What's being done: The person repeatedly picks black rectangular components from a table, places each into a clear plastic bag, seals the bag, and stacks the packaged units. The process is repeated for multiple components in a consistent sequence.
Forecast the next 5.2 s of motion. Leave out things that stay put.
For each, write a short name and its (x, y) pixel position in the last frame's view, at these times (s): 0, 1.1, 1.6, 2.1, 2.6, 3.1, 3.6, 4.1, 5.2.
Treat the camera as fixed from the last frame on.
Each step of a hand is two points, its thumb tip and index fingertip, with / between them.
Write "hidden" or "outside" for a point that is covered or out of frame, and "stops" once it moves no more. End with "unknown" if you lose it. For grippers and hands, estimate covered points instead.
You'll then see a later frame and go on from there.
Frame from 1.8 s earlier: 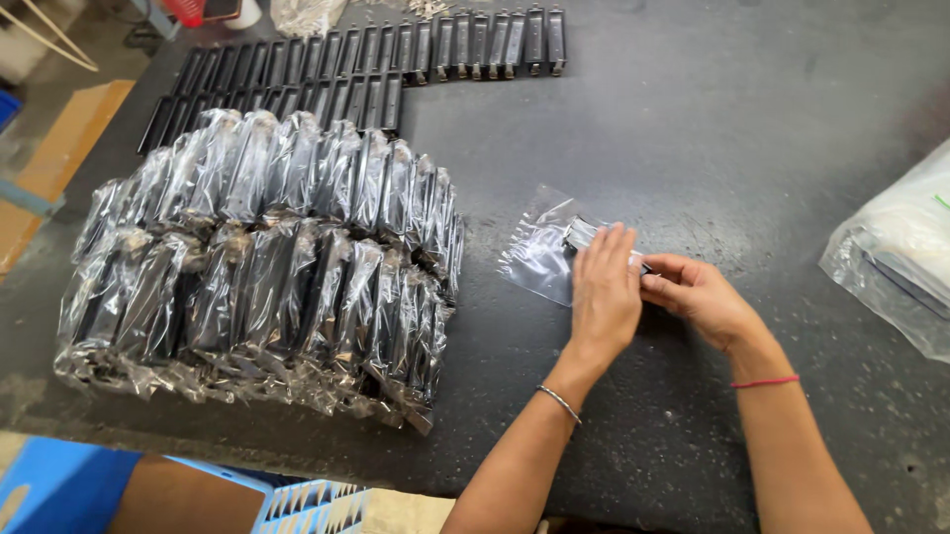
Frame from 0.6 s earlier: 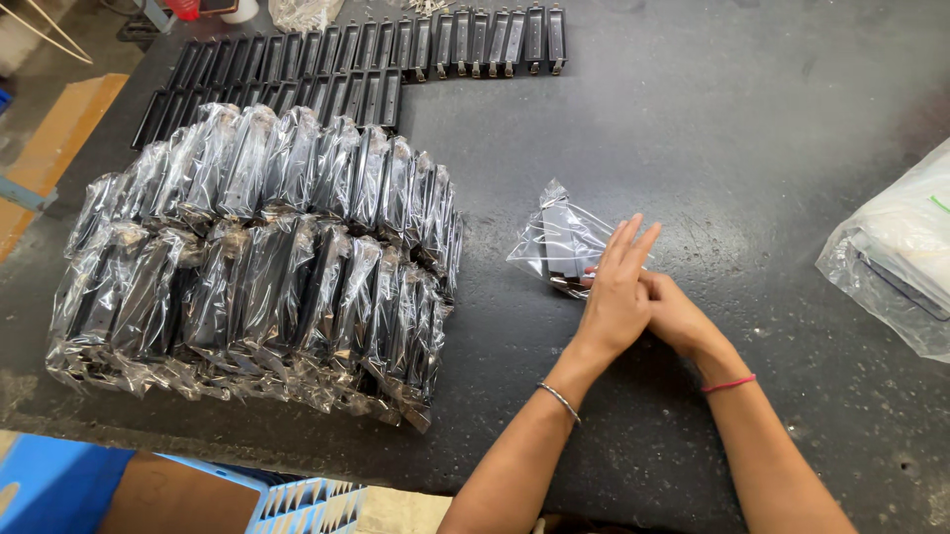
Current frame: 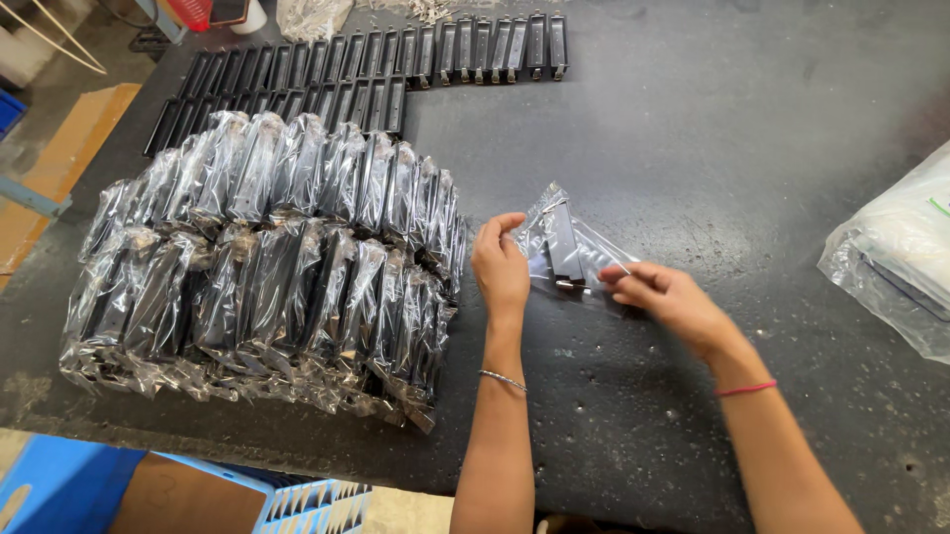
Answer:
black rectangular component: (561, 243) (624, 310) (617, 315) (641, 262) (612, 295) (620, 300) (611, 297) (629, 279) (635, 278)
clear plastic bag: (567, 248) (614, 312) (623, 304) (629, 250) (612, 299) (619, 305) (611, 301) (635, 275) (639, 274)
left hand: (507, 234)/(519, 218) (632, 302)/(620, 298) (621, 263)/(610, 272) (593, 232)/(550, 212) (605, 254)/(596, 252) (617, 263)/(615, 247) (625, 259)/(613, 241) (632, 274)/(621, 254) (629, 283)/(638, 252)
right hand: (620, 286)/(607, 276) (645, 274)/(637, 265) (664, 246)/(660, 240) (678, 245)/(664, 229) (634, 271)/(616, 254) (642, 271)/(621, 258) (631, 275)/(624, 262) (678, 240)/(675, 236) (652, 259)/(634, 253)

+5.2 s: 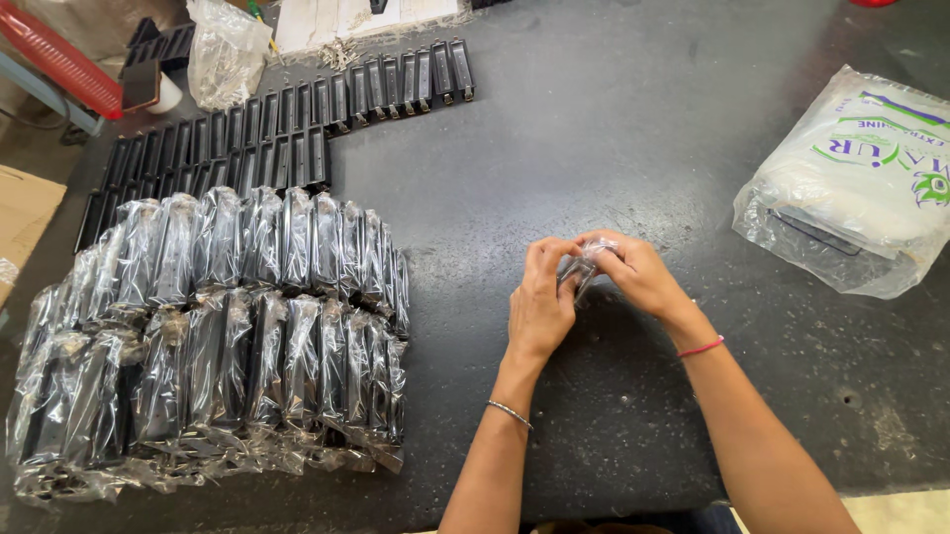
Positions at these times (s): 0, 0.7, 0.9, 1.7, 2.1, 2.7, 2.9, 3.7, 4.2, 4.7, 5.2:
left hand: (573, 279)/(573, 249) (569, 278)/(580, 250) (567, 275)/(577, 248) (575, 280)/(573, 249) (582, 279)/(585, 253) (576, 275)/(581, 254) (580, 277)/(582, 256) (580, 277)/(582, 251) (578, 279)/(592, 254) (575, 281)/(592, 258) (576, 276)/(578, 248)
right hand: (592, 251)/(576, 248) (590, 252)/(585, 243) (591, 250)/(582, 247) (593, 257)/(579, 246) (588, 248)/(592, 244) (601, 241)/(593, 254) (599, 249)/(587, 249) (594, 246)/(581, 241) (599, 239)/(590, 243) (594, 243)/(591, 252) (592, 271)/(588, 256)

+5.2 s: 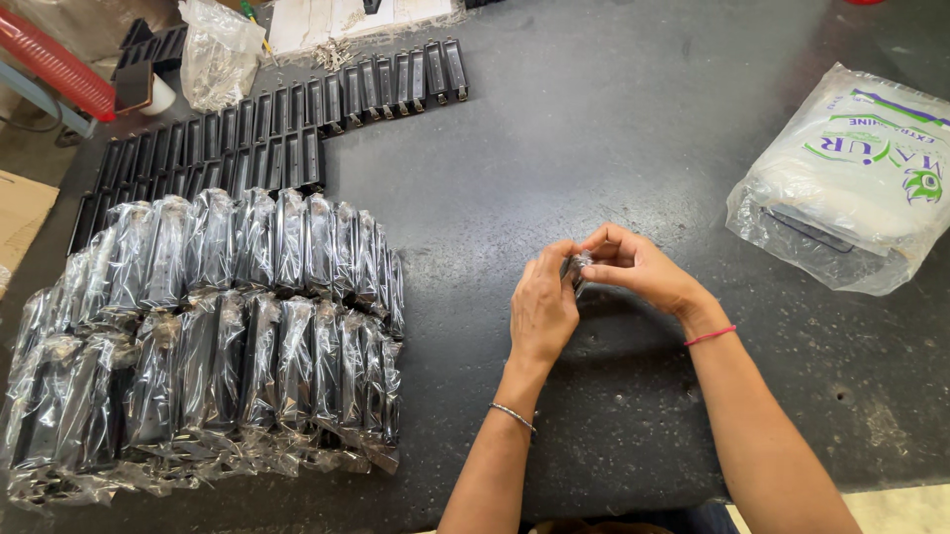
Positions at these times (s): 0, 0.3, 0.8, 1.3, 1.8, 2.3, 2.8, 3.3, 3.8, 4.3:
black rectangular component: (576, 271) (576, 272) (593, 261) (581, 248) (206, 278) (158, 348) (207, 360) stops
clear plastic bag: (577, 268) (578, 271) (593, 261) (581, 245) (206, 278) (158, 348) (207, 360) stops
left hand: (571, 275)/(572, 247) (573, 276)/(573, 246) (580, 268)/(583, 245) (595, 260)/(567, 229) (251, 286)/(198, 260) (217, 289)/(145, 281) (516, 295)/(507, 269) (495, 237)/(488, 222) (490, 218)/(485, 208) (512, 221)/(506, 228)
right hand: (587, 270)/(583, 255) (587, 256)/(581, 256) (609, 245)/(598, 245) (591, 224)/(595, 224) (581, 227)/(572, 229) (650, 222)/(634, 216) (823, 261)/(802, 238) (822, 238)/(811, 208) (507, 86)/(499, 57) (315, 219)/(285, 178)

